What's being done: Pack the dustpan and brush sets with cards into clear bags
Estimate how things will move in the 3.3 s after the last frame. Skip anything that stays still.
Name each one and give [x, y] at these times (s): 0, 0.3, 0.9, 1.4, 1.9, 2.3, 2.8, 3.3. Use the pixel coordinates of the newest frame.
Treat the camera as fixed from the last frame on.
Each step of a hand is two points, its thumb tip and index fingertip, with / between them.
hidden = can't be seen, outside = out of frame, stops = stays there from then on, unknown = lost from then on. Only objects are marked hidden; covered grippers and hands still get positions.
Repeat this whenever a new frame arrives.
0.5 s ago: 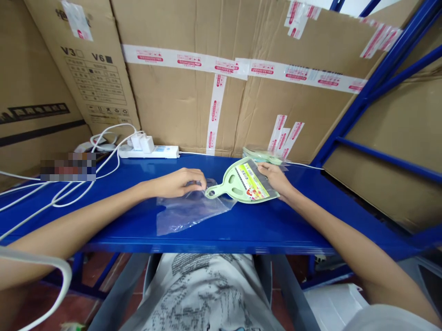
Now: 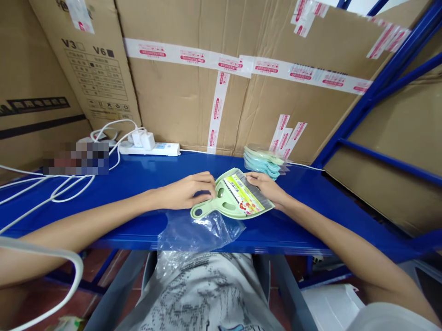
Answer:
green dustpan and brush set with card: [235, 196] [227, 197] [237, 173] [234, 176] [230, 176] stops
clear plastic bag: [197, 234] [202, 225] [223, 176] [224, 177] [223, 177] stops
left hand: [214, 196]/[216, 202] [214, 196]/[227, 189] [201, 164]/[199, 167] [207, 175]/[200, 168] [201, 169]/[202, 170] [200, 169]/[203, 168] stops
right hand: [243, 179]/[239, 178] [238, 182]/[238, 180] [255, 166]/[256, 165] [253, 169]/[253, 168] [250, 169]/[250, 158] [240, 186]/[237, 168] [240, 188]/[237, 167] [255, 163]/[249, 162]

